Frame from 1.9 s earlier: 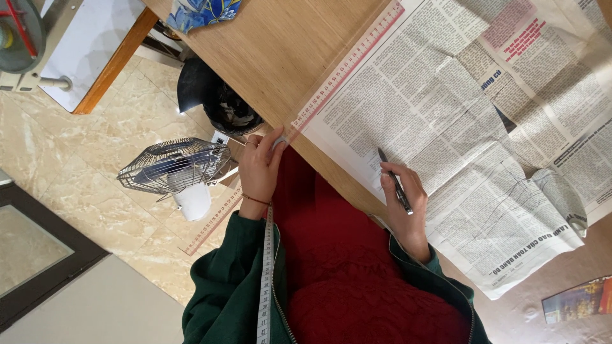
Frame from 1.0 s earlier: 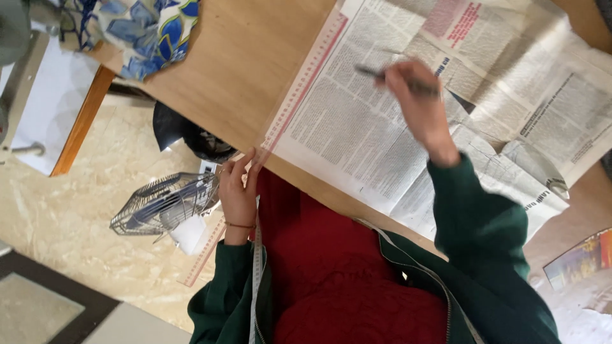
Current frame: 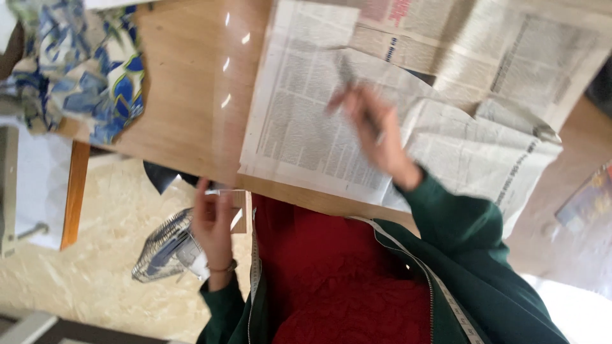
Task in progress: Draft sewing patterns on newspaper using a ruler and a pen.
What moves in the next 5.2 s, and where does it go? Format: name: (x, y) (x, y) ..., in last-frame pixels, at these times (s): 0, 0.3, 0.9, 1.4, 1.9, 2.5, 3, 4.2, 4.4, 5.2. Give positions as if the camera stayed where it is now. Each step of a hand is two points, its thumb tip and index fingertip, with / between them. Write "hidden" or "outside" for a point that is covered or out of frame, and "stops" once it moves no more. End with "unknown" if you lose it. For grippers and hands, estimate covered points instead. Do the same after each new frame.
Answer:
clear ruler with red markings: (228, 153) (191, 190) (269, 62) (285, 31) (285, 46) (279, 43) (279, 41) (282, 43) (291, 98) (423, 242)
black pen: (359, 97) (319, 175) (447, 73) (450, 45) (428, 40) (393, 34) (422, 39) (454, 88) (429, 184) (427, 266)
left hand: (225, 195)/(208, 178) (62, 184)/(98, 167) (188, 47)/(190, 49) (205, 21)/(194, 20) (204, 21)/(194, 21) (204, 18)/(193, 19) (205, 17)/(194, 21) (203, 26)/(193, 23) (226, 82)/(218, 73) (391, 206)/(420, 184)
right hand: (343, 106)/(335, 109) (297, 206)/(312, 197) (403, 88)/(425, 79) (445, 34)/(439, 30) (420, 29)/(411, 50) (379, 29)/(381, 33) (405, 34)/(426, 31) (442, 77)/(438, 76) (427, 168)/(432, 149) (420, 250)/(434, 240)

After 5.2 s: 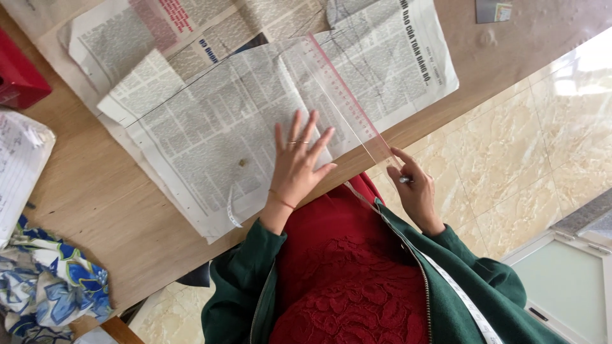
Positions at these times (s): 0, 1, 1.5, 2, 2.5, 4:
clear ruler with red markings: (387, 162) (383, 162) (399, 150) (410, 142) (418, 138) (418, 136)
black pen: (406, 179) (409, 183) (414, 164) (420, 155) (427, 149) (427, 147)
left hand: (334, 162)/(333, 129) (319, 148)/(304, 126) (304, 167)/(297, 140) stops
right hand: (391, 171)/(394, 152) (395, 173)/(392, 156) (405, 157)/(402, 140) (410, 147)/(407, 131) (414, 141)/(412, 126) (416, 141)/(413, 124)

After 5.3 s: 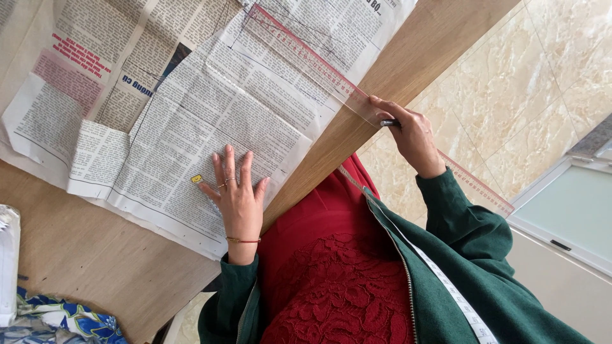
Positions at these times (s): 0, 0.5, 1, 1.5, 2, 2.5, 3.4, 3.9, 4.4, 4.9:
clear ruler with red markings: (375, 112) (374, 111) (375, 113) (375, 118) (307, 95) (245, 105) (375, 114) (368, 107) (365, 113) (353, 116)
black pen: (390, 122) (389, 122) (390, 122) (393, 131) (323, 99) (266, 106) (396, 124) (391, 119) (387, 129) (370, 127)
left hand: (267, 178)/(252, 154) (266, 179)/(251, 154) (267, 178)/(252, 153) (267, 178)/(252, 153) (232, 201)/(208, 183) (182, 174)/(143, 167) (305, 42)/(288, 19) (296, 40)/(279, 18) (299, 46)/(282, 23) (282, 52)/(265, 31)
right hand: (377, 115)/(369, 101) (376, 116)/(368, 100) (376, 117)/(367, 99) (377, 123)/(368, 106) (308, 99)/(292, 83) (257, 108)/(229, 98) (382, 120)/(371, 100) (370, 128)/(368, 96) (366, 138)/(367, 104) (353, 138)/(354, 102)

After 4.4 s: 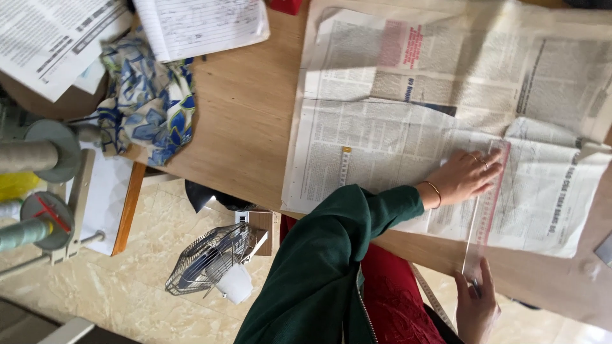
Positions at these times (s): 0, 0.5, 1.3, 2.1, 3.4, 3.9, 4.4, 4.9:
black pen: (476, 289) (475, 275) (474, 280) (475, 283) (479, 282) (479, 284) (479, 284) (486, 285)
left hand: (490, 185)/(500, 166) (486, 178)/(493, 159) (494, 178)/(500, 151) (497, 177)/(501, 150) (497, 176)/(503, 152) (497, 178)/(500, 155) stops
right hand: (457, 275)/(483, 261) (457, 265)/(485, 252) (456, 272)/(485, 259) (459, 272)/(487, 260) (464, 273)/(490, 260) (464, 275)/(490, 262) (463, 276)/(489, 263) (469, 277)/(495, 266)

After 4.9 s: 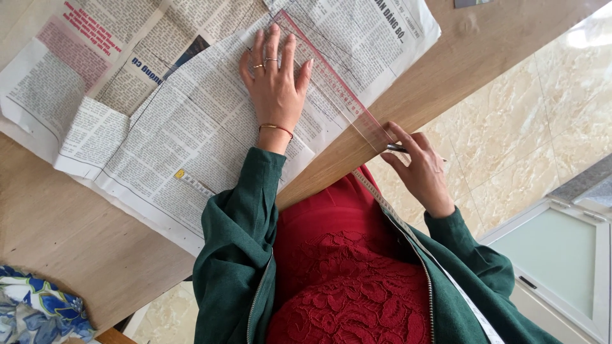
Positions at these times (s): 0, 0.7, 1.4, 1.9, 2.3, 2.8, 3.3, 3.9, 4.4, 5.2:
clear ruler with red markings: (380, 138) (371, 133) (382, 141) (408, 151) (377, 150) (370, 143) (373, 143) (372, 140) (372, 141) (445, 116)
black pen: (399, 148) (400, 109) (402, 159) (429, 181) (402, 184) (386, 164) (390, 165) (387, 163) (387, 162) (459, 156)
cut newspaper pattern piece: (239, 113) (239, 113) (239, 113) (255, 115) (142, 144) (147, 167) (164, 169) (156, 169) (155, 171) (246, 128)
left hand: (312, 59)/(292, 36) (311, 59)/(293, 36) (302, 52)/(280, 26) (272, 43)/(257, 41) (87, 103)/(70, 133) (108, 139)/(86, 161) (125, 138)/(107, 143) (123, 140)/(105, 149) (124, 141)/(104, 141) (243, 70)/(226, 74)
right hand: (383, 156)/(391, 125) (395, 100)/(382, 85) (382, 165)/(396, 141) (417, 166)/(418, 154) (391, 175)/(391, 156) (366, 162)/(374, 134) (370, 164)/(377, 136) (370, 161)/(376, 134) (372, 161)/(376, 135) (434, 137)/(455, 116)

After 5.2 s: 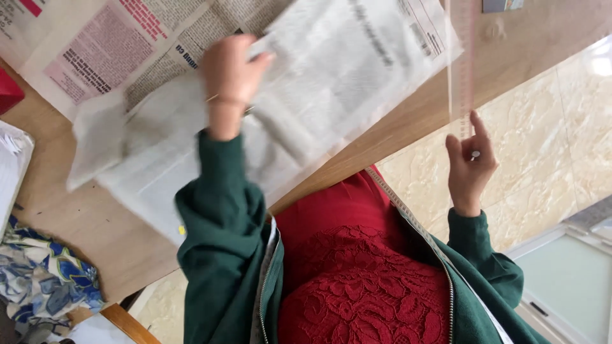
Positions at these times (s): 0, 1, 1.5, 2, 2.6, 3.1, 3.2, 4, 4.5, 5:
clear ruler with red markings: (462, 115) (353, 107) (358, 153) (321, 204) (302, 205) (372, 160) (375, 161) (394, 152) (394, 154) (387, 154)
black pen: (474, 155) (387, 107) (389, 173) (338, 236) (321, 234) (385, 197) (389, 193) (403, 175) (401, 174) (397, 185)
cut newspaper pattern piece: (268, 110) (287, 102) (290, 105) (272, 108) stops
left hand: (269, 57)/(252, 59) (290, 155)/(284, 148) (282, 162)/(270, 146) (271, 156)/(257, 131) (274, 156)/(250, 124) (270, 156)/(242, 122) stops
right hand: (449, 136)/(473, 115) (374, 113)/(364, 87) (365, 167)/(359, 139) (321, 225)/(320, 202) (306, 232)/(309, 203) (367, 187)/(376, 167) (371, 183)/(380, 163) (384, 170)/(391, 147) (385, 168)/(392, 147) (377, 177)/(384, 155)

